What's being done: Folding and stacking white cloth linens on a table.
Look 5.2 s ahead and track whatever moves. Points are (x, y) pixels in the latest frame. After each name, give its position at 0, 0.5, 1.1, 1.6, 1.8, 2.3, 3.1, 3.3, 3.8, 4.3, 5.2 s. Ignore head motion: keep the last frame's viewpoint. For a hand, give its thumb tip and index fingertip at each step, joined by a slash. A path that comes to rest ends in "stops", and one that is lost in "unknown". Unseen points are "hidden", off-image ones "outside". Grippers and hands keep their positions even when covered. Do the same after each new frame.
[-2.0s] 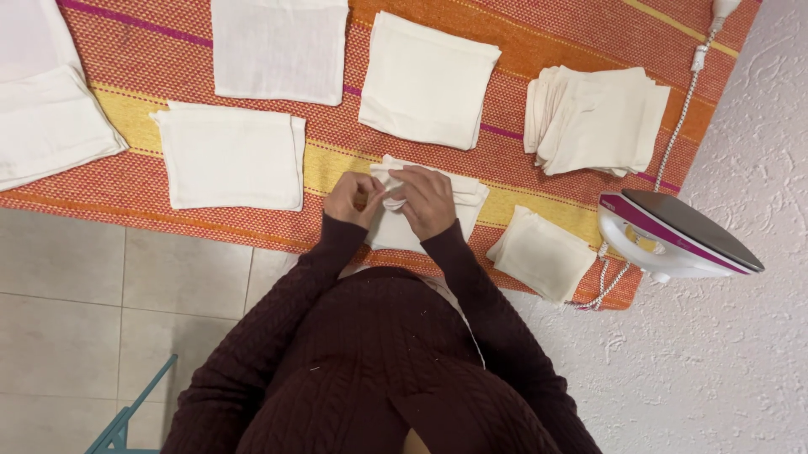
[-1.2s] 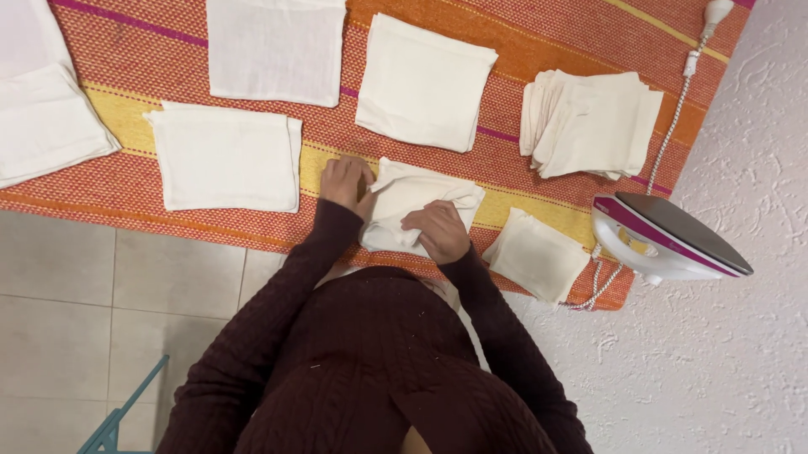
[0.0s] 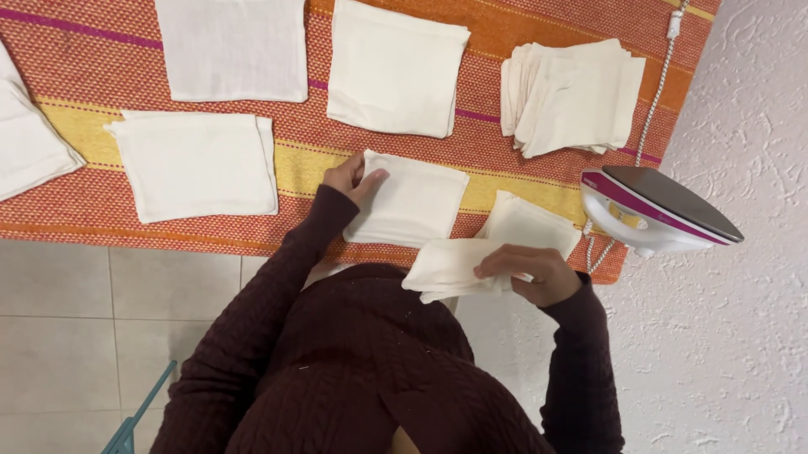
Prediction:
stack of white cloths: (457, 267) (411, 209) (464, 262) (416, 214) (414, 201) (423, 209) (274, 283) (245, 284) (267, 214) (268, 194) (246, 183)
stack of white cloths: (198, 165) (198, 165) (198, 165) (198, 165) (198, 165) (198, 165) (198, 165) (207, 152) (367, 187) (494, 278) (427, 210)
left hand: (379, 172)/(372, 171) (381, 173)/(384, 175) (372, 171)/(368, 156) (370, 172)/(370, 147) (371, 159)/(373, 147) (412, 203)/(411, 197) (248, 327)/(239, 309) (202, 325)/(187, 313) (229, 237)/(225, 219) (232, 189)/(224, 171) (390, 192)/(378, 160)
right hand: (491, 277)/(481, 276) (398, 183)/(393, 171) (493, 269)/(479, 263) (416, 208)/(401, 189) (398, 176)/(392, 161) (415, 207)/(407, 166) (310, 172)/(318, 147) (278, 156)/(301, 143) (419, 186)/(441, 196) (529, 268)/(532, 272) (464, 209)/(474, 200)

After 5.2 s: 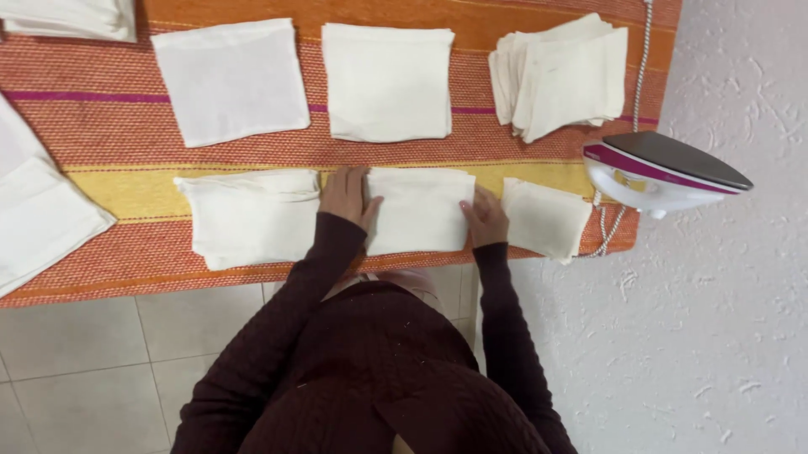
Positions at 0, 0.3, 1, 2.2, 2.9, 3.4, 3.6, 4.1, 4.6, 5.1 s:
stack of white cloths: (418, 211) (422, 210) (425, 206) (256, 212) (238, 200) (244, 202) stops
pale lilac-white cloth: (232, 82) (232, 82) (232, 82) (232, 82) (232, 82) (232, 82) (225, 50) (178, 44) (217, 100) (178, 150)
white cloth: (40, 227) (40, 227) (40, 227) (40, 227) (40, 227) (40, 227) (24, 202) (15, 192) outside outside
left hand: (383, 198)/(366, 168) (374, 198)/(369, 192) (390, 187)/(374, 153) (201, 218)/(203, 218) (199, 238)/(213, 243) (151, 239)/(169, 226) (104, 215)/(87, 192) outside outside outside
right hand: (460, 204)/(470, 194) (443, 199)/(464, 188) (461, 194)/(473, 190) (340, 208)/(341, 198) (262, 213)/(247, 189) (211, 144)/(178, 119) (232, 106)/(192, 80) (181, 25)/outside (231, 74)/(228, 68) (203, 111)/(199, 124)

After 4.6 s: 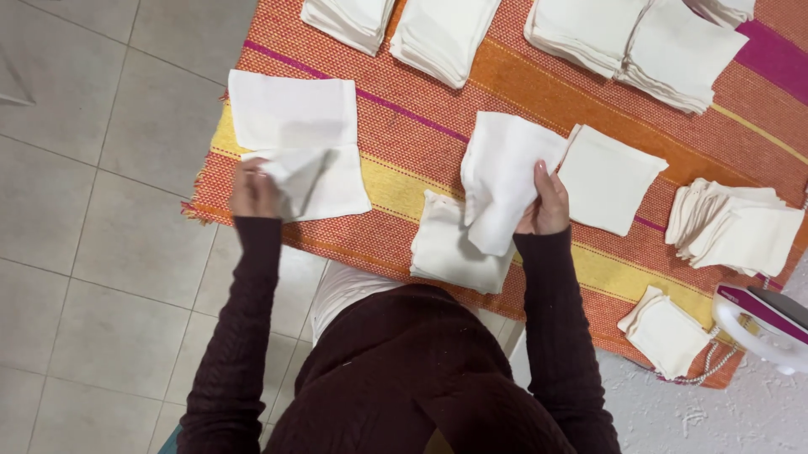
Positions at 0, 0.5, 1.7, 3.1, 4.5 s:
pale lilac-white cloth: (508, 177) (469, 199) (466, 302) (481, 267) (481, 235)
white cloth: (293, 174) (244, 159) hidden hidden hidden
stack of white cloths: (331, 189) (331, 189) (331, 189) (331, 189) (421, 266)
left hand: (269, 178)/(275, 167) (219, 178)/(218, 168) (429, 262)/(430, 261) (452, 223)/(456, 217) (399, 264)/(400, 248)
right hand: (540, 170)/(530, 162) (513, 186)/(496, 190) (510, 325)/(505, 314) (527, 256)/(526, 249) (460, 269)/(464, 262)

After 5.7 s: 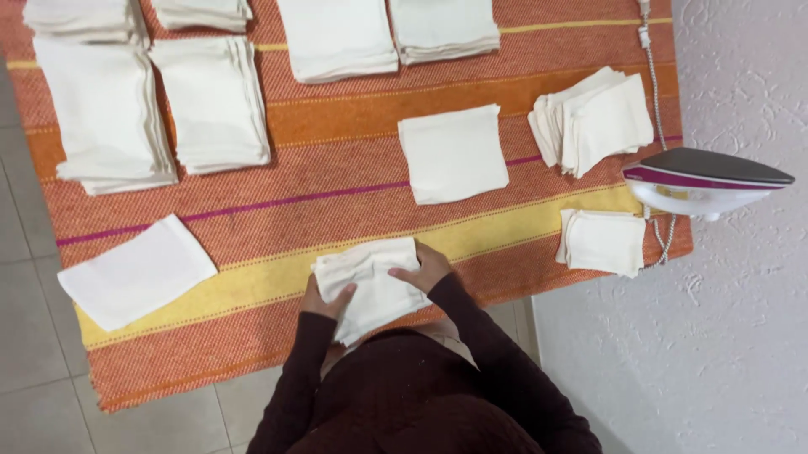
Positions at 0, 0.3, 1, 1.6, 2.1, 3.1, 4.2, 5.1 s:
stack of white cloths: (371, 285) (341, 176) (326, 104) (332, 111) (332, 111) (327, 122) (322, 120) (329, 132)
stack of cream cloths: (453, 154) (453, 154) (453, 154) (441, 143) (447, 199) (412, 253) stops
left hand: (356, 281)/(324, 268) (315, 173)/(284, 152) (357, 127)/(347, 92) (415, 187)/(409, 150) (420, 224)/(426, 203) (353, 160)/(359, 135) (298, 117)/(308, 127) (415, 228)/(403, 211)
right hand: (390, 273)/(406, 256) (377, 163)/(391, 135) (390, 136)/(405, 102) (468, 152)/(480, 146) (480, 167)/(468, 162) (447, 257)/(445, 251) stops

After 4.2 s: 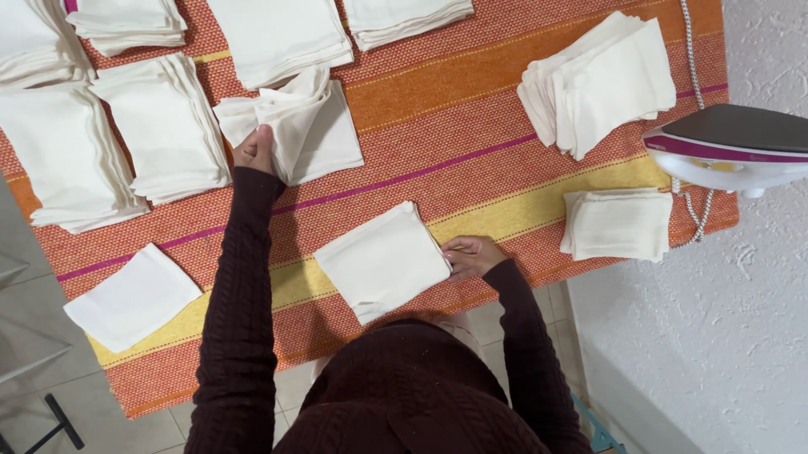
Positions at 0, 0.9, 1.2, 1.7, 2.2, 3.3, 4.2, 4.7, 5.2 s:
stack of white cloths: (290, 124) (302, 134) stops
stack of cream cloths: (383, 261) (383, 261) (383, 261) (391, 258) (391, 261) (398, 260) (398, 267) stops
left hand: (262, 127)/(277, 133) (395, 230)/(383, 213) (440, 286)/(433, 263) (433, 267)/(432, 258) (415, 268)/(424, 273) (413, 261)/(409, 257) (400, 240)/(409, 225) (336, 154)/(327, 147) (325, 161)/(323, 145)
right hand: (448, 255)/(442, 250) (448, 255)/(445, 246) (450, 255)/(449, 242) (452, 266)/(453, 260) (440, 270)/(453, 264) (443, 261)/(450, 251) (463, 257)/(463, 245) stops

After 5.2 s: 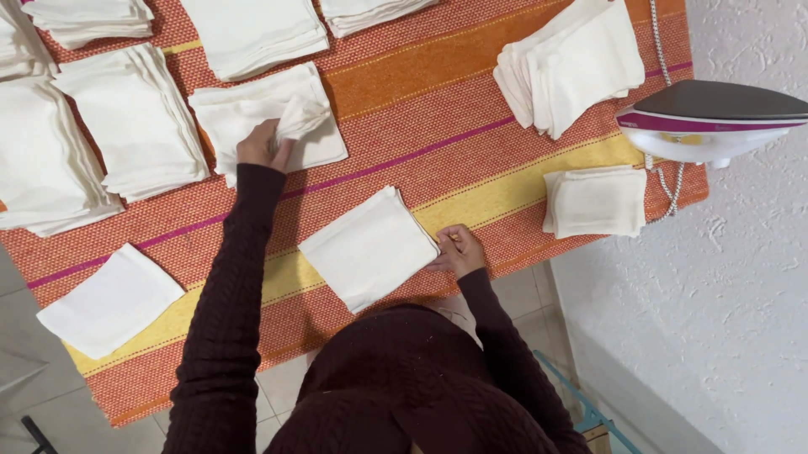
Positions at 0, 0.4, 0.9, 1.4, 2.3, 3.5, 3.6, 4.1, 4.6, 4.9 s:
stack of white cloths: (269, 120) (263, 121) (263, 121) (267, 121) (256, 262) stops
stack of cream cloths: (369, 248) (369, 248) (369, 248) (369, 248) (369, 248) (371, 240) (371, 238) (377, 238) (374, 238) (383, 239)
left hand: (294, 146)/(292, 129) (300, 150)/(299, 128) (293, 133)/(287, 128) (273, 125)/(279, 126) (347, 289)/(332, 255) (417, 250)/(421, 240) (418, 252)/(417, 242) (409, 253)/(419, 258) (392, 243)/(394, 233) (402, 244)/(401, 223)
right hand: (443, 235)/(441, 231) (442, 235)/(442, 232) (443, 235)/(441, 231) (444, 236)/(442, 232) (434, 249)/(437, 235) (422, 256)/(432, 246) (422, 255)/(431, 247) (425, 251)/(431, 245) (421, 251)/(428, 245) (434, 245)/(431, 235)

